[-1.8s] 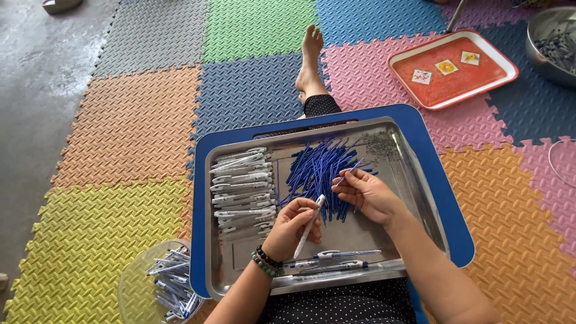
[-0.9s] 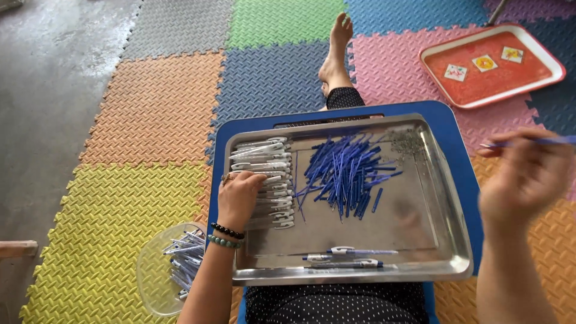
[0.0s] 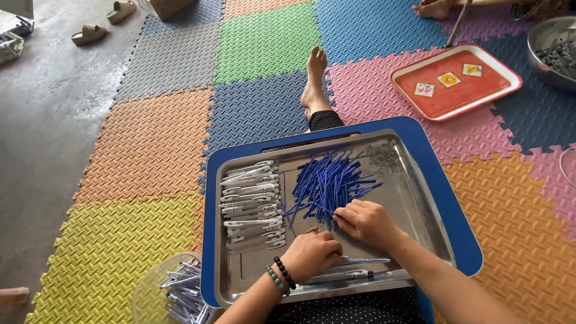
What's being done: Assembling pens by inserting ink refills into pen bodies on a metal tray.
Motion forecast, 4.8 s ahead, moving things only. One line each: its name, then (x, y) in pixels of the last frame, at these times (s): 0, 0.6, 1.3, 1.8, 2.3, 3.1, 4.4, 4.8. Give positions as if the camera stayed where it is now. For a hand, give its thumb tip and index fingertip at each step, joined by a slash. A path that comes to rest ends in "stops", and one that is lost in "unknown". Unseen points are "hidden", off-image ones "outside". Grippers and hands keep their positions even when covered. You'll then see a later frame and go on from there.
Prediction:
white and clear pen body: (358, 261) (350, 248) (348, 249) (352, 248) (343, 239) (325, 242) (324, 235) (329, 238)
left hand: (340, 259)/(337, 255) (338, 253)/(340, 244) (338, 253)/(338, 247) (337, 246)/(334, 241) (332, 239)/(328, 232) (319, 227)/(322, 206) (323, 236)/(323, 212) (330, 242)/(334, 222)

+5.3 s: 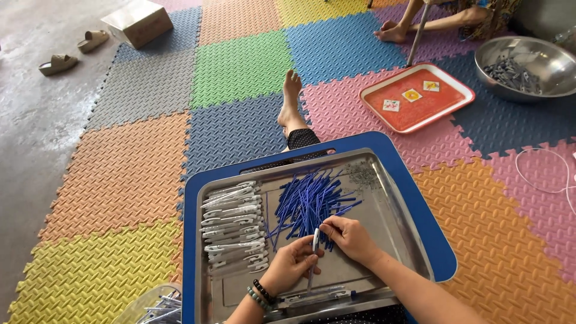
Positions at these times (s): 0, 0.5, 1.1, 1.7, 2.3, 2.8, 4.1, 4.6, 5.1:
white and clear pen body: (313, 255) (314, 256) (313, 256) (312, 248) (311, 253) (312, 255) (298, 236) (296, 235) (306, 247)
blue ink refill: hidden hidden hidden hidden (337, 217) (335, 213) (322, 218) (318, 212) (306, 217)
left hand: (315, 258)/(315, 237) (315, 259)/(314, 239) (315, 259)/(315, 239) (314, 259)/(316, 238) (313, 258)/(314, 238) (313, 259)/(315, 238) (297, 236)/(296, 220) (298, 236)/(294, 220) (307, 246)/(304, 225)
right hand: (322, 228)/(321, 229) (322, 229)/(322, 232) (323, 227)/(323, 230) (325, 224)/(322, 227) (326, 218)/(323, 223) (328, 224)/(322, 216) (300, 231)/(303, 226) (296, 223)/(301, 208) (301, 212)/(306, 218)

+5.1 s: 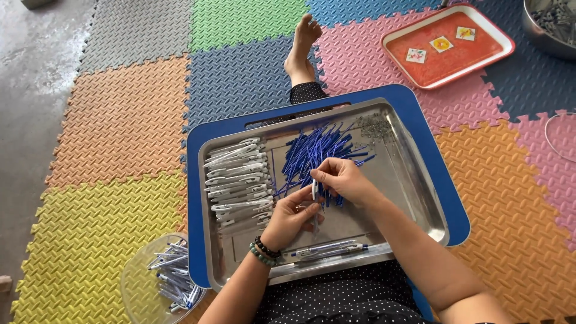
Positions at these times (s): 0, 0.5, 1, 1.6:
blue ink refill: (317, 176) (323, 175) (332, 173) (327, 181)
left hand: (317, 205)/(315, 184) (317, 209)/(320, 190) (322, 217)/(325, 195) (320, 215)/(323, 186)
right hand: (312, 170)/(317, 177) (320, 163)/(326, 173) (331, 151)/(344, 163) (332, 173)/(325, 176)

